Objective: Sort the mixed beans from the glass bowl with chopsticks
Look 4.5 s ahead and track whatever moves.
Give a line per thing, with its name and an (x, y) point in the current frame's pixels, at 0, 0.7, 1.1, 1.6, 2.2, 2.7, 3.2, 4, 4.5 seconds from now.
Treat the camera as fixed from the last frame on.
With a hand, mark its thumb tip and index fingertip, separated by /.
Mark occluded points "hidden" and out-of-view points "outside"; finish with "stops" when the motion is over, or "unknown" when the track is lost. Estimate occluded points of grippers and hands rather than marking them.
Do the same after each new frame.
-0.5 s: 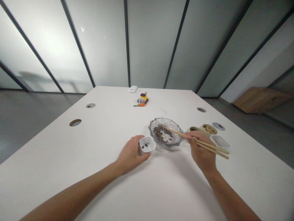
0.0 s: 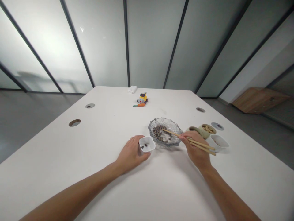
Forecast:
pair of wooden chopsticks: (189, 140) (189, 145) (189, 146) (199, 145) (195, 144) (193, 145) (207, 147) (193, 146) (192, 146)
right hand: (180, 136)/(180, 139) (178, 142)/(180, 142) (179, 142)/(180, 143) (187, 138)/(185, 140) (183, 139)/(184, 142) (181, 141)/(183, 143) (194, 139)/(191, 143) (181, 142)/(182, 144) (181, 143)/(182, 145)

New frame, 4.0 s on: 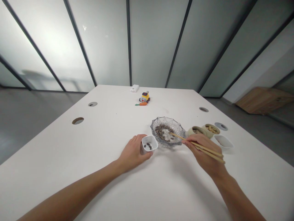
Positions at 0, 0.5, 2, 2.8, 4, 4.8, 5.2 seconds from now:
pair of wooden chopsticks: (198, 146) (196, 146) (199, 146) (206, 150) (192, 150) (195, 149) (207, 151)
right hand: (185, 141)/(186, 143) (185, 142)/(186, 144) (185, 141)/(187, 144) (192, 141)/(190, 144) (180, 145)/(181, 146) (184, 143)/(184, 144) (190, 142)/(190, 145)

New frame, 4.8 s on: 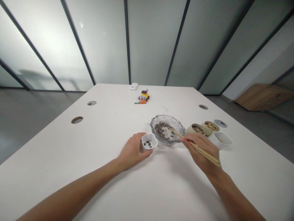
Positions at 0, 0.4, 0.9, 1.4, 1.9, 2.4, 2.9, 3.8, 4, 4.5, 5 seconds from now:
pair of wooden chopsticks: (194, 146) (206, 148) (197, 140) (203, 142) (208, 144) (195, 141) (195, 141) (197, 139) (196, 141) (194, 142) (193, 143)
right hand: (183, 140)/(183, 142) (190, 139)/(189, 142) (185, 136)/(187, 139) (189, 135)/(191, 138) (191, 135)/(191, 138) (184, 136)/(184, 137) (185, 136)/(184, 138) (187, 134)/(185, 136) (185, 135)/(184, 136) (183, 137)/(184, 138) (183, 138)/(183, 139)

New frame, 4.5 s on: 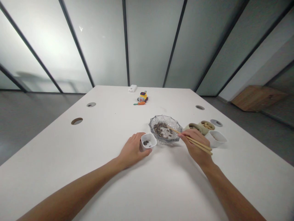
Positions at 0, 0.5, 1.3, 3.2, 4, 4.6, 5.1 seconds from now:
pair of wooden chopsticks: (190, 139) (190, 140) (189, 141) (204, 140) (188, 140) (200, 139) (199, 141)
right hand: (180, 135)/(181, 136) (180, 135)/(180, 136) (179, 137)/(180, 139) (194, 133)/(190, 138) (178, 137)/(178, 140) (192, 134)/(186, 136) (185, 135)/(185, 140)

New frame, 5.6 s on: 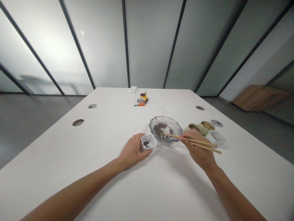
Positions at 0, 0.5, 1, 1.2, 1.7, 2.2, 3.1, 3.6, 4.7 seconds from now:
pair of wooden chopsticks: (192, 141) (190, 140) (190, 141) (196, 138) (189, 140) (186, 141) (197, 139) (190, 140) (185, 142)
right hand: (180, 137)/(180, 141) (179, 137)/(180, 141) (178, 137)/(179, 140) (186, 133)/(185, 137) (180, 136)/(179, 138) (176, 138)/(176, 140) (187, 134)/(185, 137) (179, 136)/(180, 140) (176, 140)/(176, 141)

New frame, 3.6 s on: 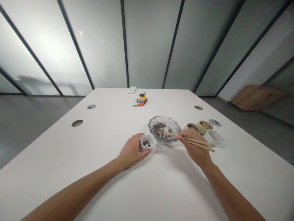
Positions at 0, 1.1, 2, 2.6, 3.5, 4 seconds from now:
pair of wooden chopsticks: (188, 139) (184, 141) (196, 138) (187, 139) (198, 139) (186, 142)
right hand: (178, 136)/(179, 139) (174, 140)/(175, 140) (189, 132)/(186, 136) (178, 136)/(179, 138) (188, 133)/(185, 136) (176, 139)/(177, 142)

